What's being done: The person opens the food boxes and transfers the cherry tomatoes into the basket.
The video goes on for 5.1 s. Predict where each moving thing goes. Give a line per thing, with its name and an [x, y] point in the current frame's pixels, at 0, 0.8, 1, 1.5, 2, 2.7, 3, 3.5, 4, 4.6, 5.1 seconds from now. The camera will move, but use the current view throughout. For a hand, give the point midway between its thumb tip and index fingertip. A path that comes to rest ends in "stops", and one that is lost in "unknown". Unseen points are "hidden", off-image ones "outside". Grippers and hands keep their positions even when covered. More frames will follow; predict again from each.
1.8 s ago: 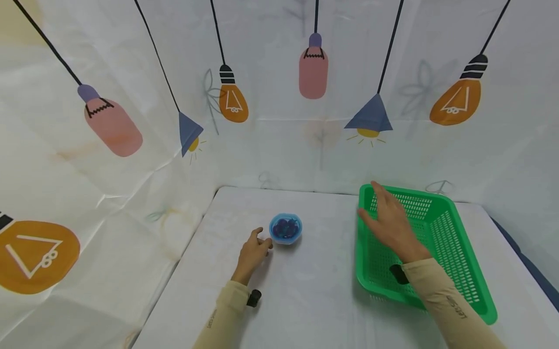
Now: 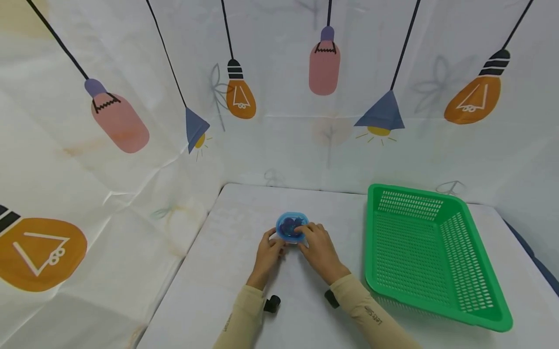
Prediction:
blue plastic lid: [292, 225] [292, 225] [292, 224] [289, 220] [291, 209] [296, 191] [303, 194] [304, 209] [301, 211] stops
right hand: [298, 240] [299, 239] [298, 240] [295, 230] [300, 211] [313, 201] [316, 206] [317, 217] [318, 220] [322, 211] [297, 208]

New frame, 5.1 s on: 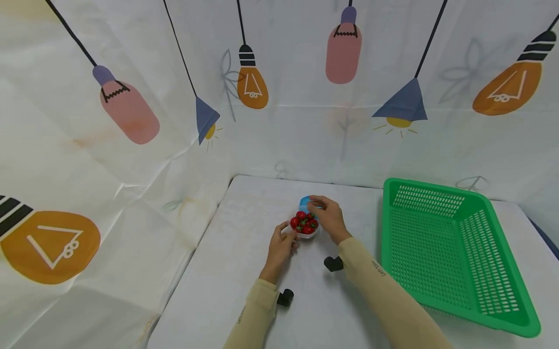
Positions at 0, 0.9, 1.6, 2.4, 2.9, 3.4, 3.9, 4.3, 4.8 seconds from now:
red cherry tomato: hidden [295, 221] [294, 220] [294, 221] [294, 221] [295, 218] [298, 210] [299, 208] [310, 200]
right hand: [310, 202] [296, 221] [294, 224] [295, 224] [294, 223] [295, 221] [296, 212] [299, 209] [310, 200]

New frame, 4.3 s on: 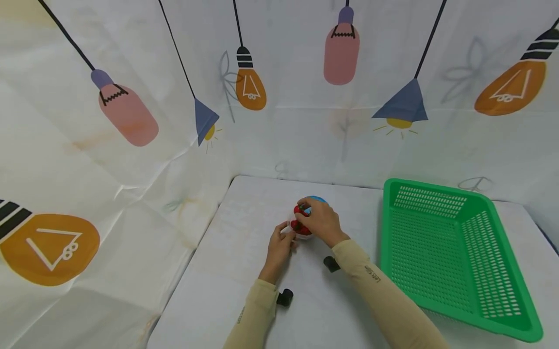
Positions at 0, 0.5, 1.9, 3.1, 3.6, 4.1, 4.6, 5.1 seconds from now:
red cherry tomato: [298, 209] [309, 201] [379, 185] [401, 210] [398, 214] stops
right hand: [298, 210] [308, 201] [384, 184] [403, 210] [402, 213] [408, 203] [397, 184] [341, 194]

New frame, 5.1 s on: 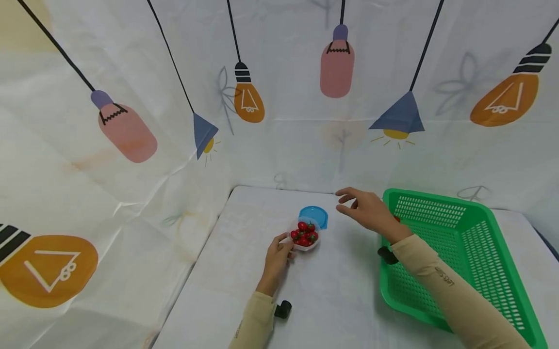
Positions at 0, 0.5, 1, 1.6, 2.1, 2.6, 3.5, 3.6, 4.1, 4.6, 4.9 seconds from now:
red cherry tomato: hidden hidden [303, 234] [301, 235] [302, 235] [303, 232] [309, 221] [312, 218] [334, 196] [370, 183] [393, 184]
right hand: [339, 203] [307, 230] [303, 243] [302, 246] [301, 245] [302, 241] [311, 222] [314, 219] [338, 198] [376, 185] [399, 186]

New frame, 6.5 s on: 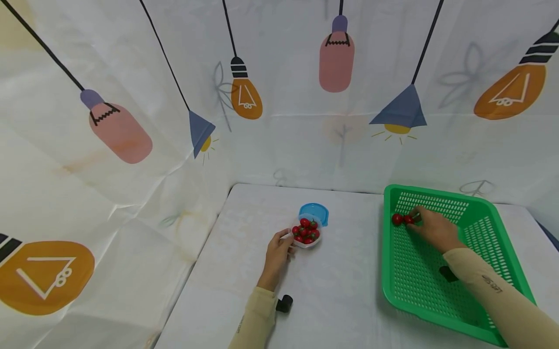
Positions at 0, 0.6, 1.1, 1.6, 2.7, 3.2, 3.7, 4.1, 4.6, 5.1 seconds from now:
right hand: [413, 224] [415, 209] [398, 195] [365, 196] [318, 232] [314, 235] [311, 237] [312, 237] [311, 235] [313, 231]

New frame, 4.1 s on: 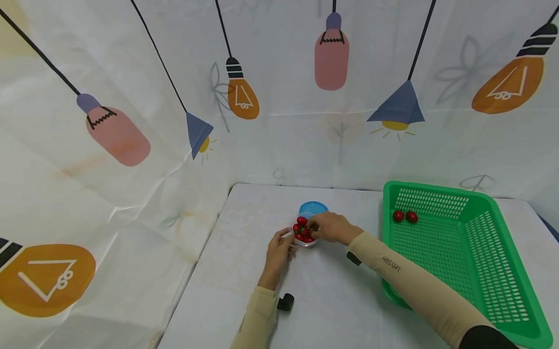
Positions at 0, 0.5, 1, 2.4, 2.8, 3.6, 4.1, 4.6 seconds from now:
red cherry tomato: [312, 228] [311, 227] [312, 224] [350, 198] [375, 195] [416, 210] [422, 219] [422, 222]
right hand: [311, 236] [311, 234] [312, 230] [350, 199] [376, 195] [417, 213] [424, 220] [427, 220]

